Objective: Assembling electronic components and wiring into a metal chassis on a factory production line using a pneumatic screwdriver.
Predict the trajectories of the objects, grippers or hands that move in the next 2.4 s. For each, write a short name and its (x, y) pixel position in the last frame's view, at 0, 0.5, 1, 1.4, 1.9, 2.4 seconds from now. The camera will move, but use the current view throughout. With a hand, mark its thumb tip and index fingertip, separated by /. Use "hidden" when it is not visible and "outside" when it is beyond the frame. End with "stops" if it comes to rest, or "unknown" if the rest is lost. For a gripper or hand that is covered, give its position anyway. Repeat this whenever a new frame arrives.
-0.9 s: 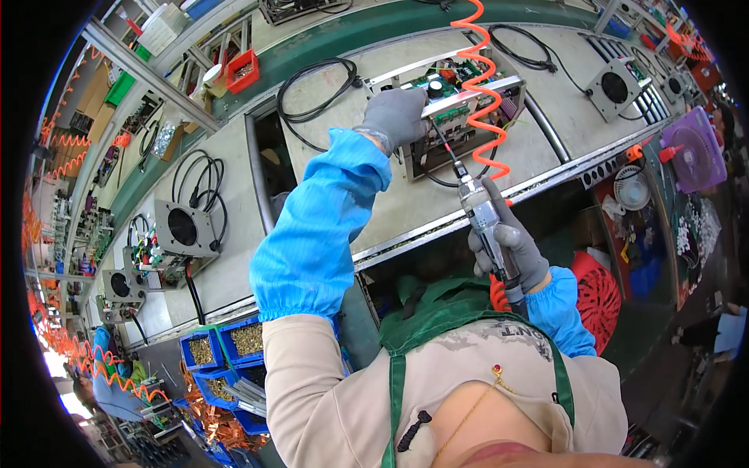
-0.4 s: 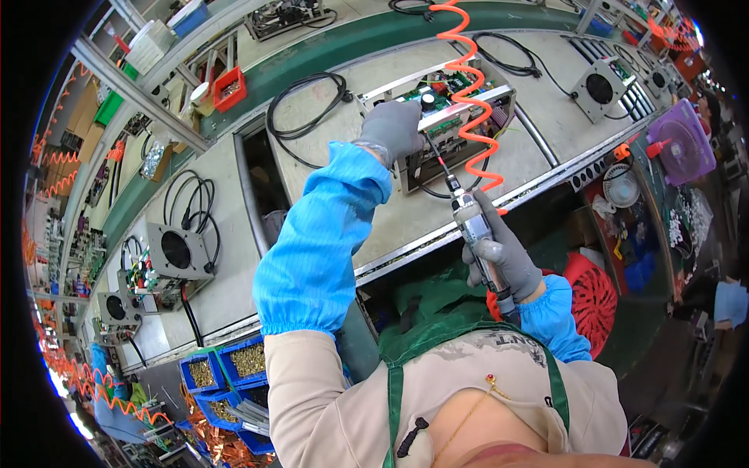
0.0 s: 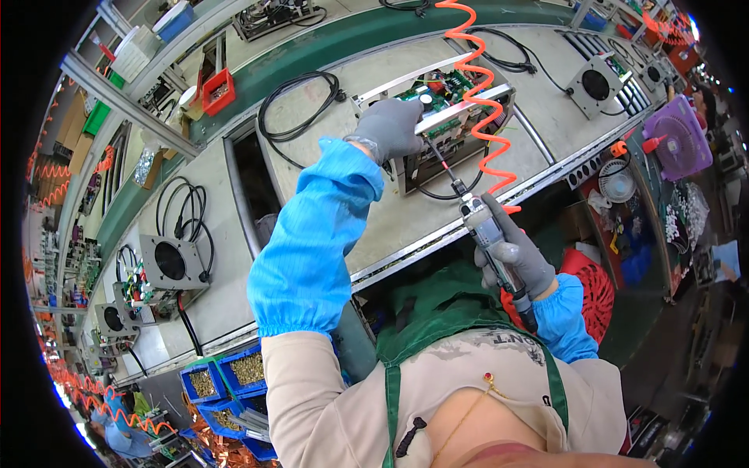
silver pneumatic screwdriver: (486, 234) (482, 233) (491, 237) (483, 227) (488, 198) (472, 185)
left hand: (418, 142)/(414, 124) (423, 140)/(425, 110) (456, 188)/(472, 173) (458, 260)/(453, 242) (474, 270)/(470, 221) (456, 195)/(454, 182)
right hand: (496, 254)/(486, 200) (488, 255)/(482, 200) (488, 268)/(484, 206) (475, 300)/(480, 284) (498, 246)/(468, 205) (486, 178)/(490, 170)

